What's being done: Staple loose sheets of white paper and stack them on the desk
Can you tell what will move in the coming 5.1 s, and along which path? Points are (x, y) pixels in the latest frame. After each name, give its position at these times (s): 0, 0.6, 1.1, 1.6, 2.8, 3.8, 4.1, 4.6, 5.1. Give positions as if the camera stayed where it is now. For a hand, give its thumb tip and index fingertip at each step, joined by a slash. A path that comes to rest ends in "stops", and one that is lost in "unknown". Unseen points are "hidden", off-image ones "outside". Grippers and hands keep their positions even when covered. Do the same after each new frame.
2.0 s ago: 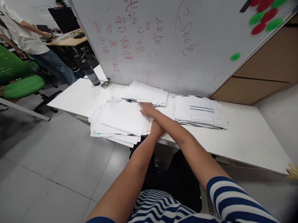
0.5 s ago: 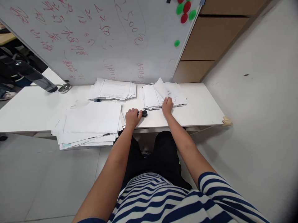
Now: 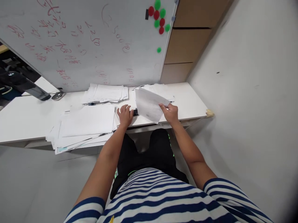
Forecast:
small white sheets with faint print: (150, 104) (152, 106) (147, 110) (147, 111) (154, 127) (155, 117) stops
left hand: (132, 111)/(131, 108) (141, 110)/(139, 113) (143, 112)/(142, 112) (147, 115)/(145, 113) (136, 119)/(135, 115) (138, 105)/(135, 106) (139, 106)/(135, 106) (141, 107)/(137, 106) (136, 106)/(134, 106)
right hand: (160, 105)/(160, 108) (159, 109)/(157, 108) (153, 114)/(150, 113) (159, 120)/(159, 117) (165, 131)/(163, 130) (164, 114)/(164, 117) (165, 116)/(169, 120) (165, 115)/(170, 119) (165, 115)/(166, 118)

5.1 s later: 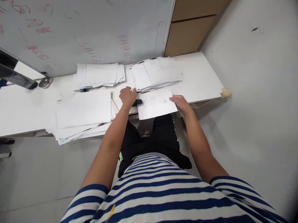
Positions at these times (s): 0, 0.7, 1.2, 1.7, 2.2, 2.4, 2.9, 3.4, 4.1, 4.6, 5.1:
small white sheets with faint print: (156, 103) (157, 104) (157, 102) (174, 95) (160, 102) (117, 84) (100, 76) stops
left hand: (134, 89)/(132, 89) (134, 90)/(132, 90) (127, 90)/(128, 90) (137, 102)/(132, 100) stops
right hand: (169, 98)/(170, 101) (169, 98)/(171, 102) (169, 96)/(168, 97) (192, 99)/(190, 98) (179, 98)/(178, 98) (136, 77)/(138, 81) (114, 73)/(115, 67) (147, 86)/(153, 77) (150, 81)/(154, 78) (154, 81)/(154, 77) (158, 81)/(156, 79)

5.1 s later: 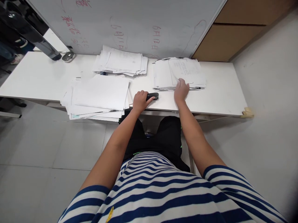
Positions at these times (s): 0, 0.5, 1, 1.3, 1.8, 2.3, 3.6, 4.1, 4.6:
black stapler: (151, 96) (151, 96) (151, 97) (151, 97) (151, 97) (150, 97) hidden (148, 103) (148, 103)
white sheets with printed text: (185, 71) (185, 71) (185, 71) (185, 71) (185, 71) (178, 71) hidden (168, 97) (168, 113)
large white sheets with a printed box: (164, 73) (164, 73) (164, 73) (164, 73) (164, 73) (169, 72) (196, 64) (174, 103) (168, 133)
left hand: (154, 97)/(148, 96) (154, 97)/(148, 96) (154, 98)/(148, 95) (154, 98)/(148, 95) (155, 98)/(149, 96) (153, 97)/(148, 96) (170, 86)/(164, 80) (162, 99)/(159, 99) (158, 114)/(160, 112)
right hand: (180, 82)/(178, 79) (169, 83)/(176, 76) (168, 84)/(175, 76) (170, 82)/(175, 77) (173, 81)/(173, 77) (183, 78)/(177, 77) (220, 96)/(208, 88) (184, 107)/(182, 103) (185, 118)/(179, 112)

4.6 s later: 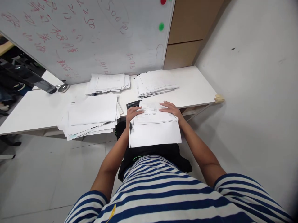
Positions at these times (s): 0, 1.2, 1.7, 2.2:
white sheets with printed text: (152, 113) (146, 117) (145, 114) (143, 114)
large white sheets with a printed box: (155, 128) (155, 137) (161, 125) (159, 130)
left hand: (142, 114)/(144, 112) (140, 113)/(138, 107) (138, 113)/(135, 106) (136, 112)/(134, 107)
right hand: (165, 113)/(159, 110) (163, 118)/(160, 109) (170, 114)/(163, 113) (162, 122)/(161, 120)

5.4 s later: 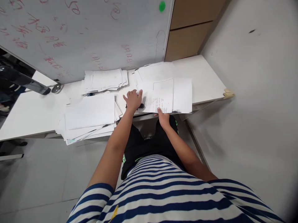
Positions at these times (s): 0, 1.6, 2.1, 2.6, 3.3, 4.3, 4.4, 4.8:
white sheets with printed text: hidden (155, 99) (165, 101) (163, 107) (161, 106) (159, 107) (159, 107) (169, 96)
large white sheets with a printed box: hidden (179, 98) (188, 106) (186, 111) (184, 105) (183, 107) (183, 108) (198, 88)
left hand: (141, 91)/(139, 91) (134, 91)/(138, 93) (139, 109)/(136, 103) (136, 104)/(134, 100) (136, 104)/(135, 101) (149, 92)/(144, 85) (149, 92)/(144, 85) (141, 87)/(138, 82)

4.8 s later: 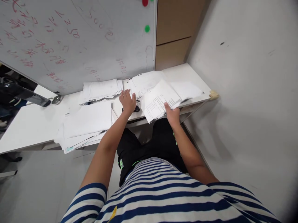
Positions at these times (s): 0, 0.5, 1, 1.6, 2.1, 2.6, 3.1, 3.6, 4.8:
black stapler: (132, 110) (126, 110) (126, 110) (126, 110) (126, 110) (131, 107) (131, 109) (132, 110) (121, 111)
white sheets with printed text: (161, 100) (148, 109) (122, 127) (75, 137) (102, 89) stops
large white sheets with a printed box: (185, 92) (179, 103) (149, 111) (108, 114) (93, 123) stops
small white sheet with a printed form: (149, 79) (149, 79) (149, 79) (149, 79) (149, 79) (149, 79) (149, 79) (145, 81) (146, 99)
left hand: (134, 94)/(131, 90) (138, 112)/(138, 109) (111, 134)/(110, 132) (65, 149)/(61, 149) (99, 91)/(92, 91) (134, 109)/(129, 104) (135, 110)/(131, 106) (135, 110)/(131, 106) (135, 106)/(136, 105)
right hand: (166, 103)/(166, 103) (170, 110)/(168, 106) (155, 118)/(156, 118) (102, 122)/(105, 118) (149, 131)/(155, 121) (148, 95)/(147, 90) (138, 91)/(138, 88) (141, 87)/(139, 87) (166, 102)/(168, 99)

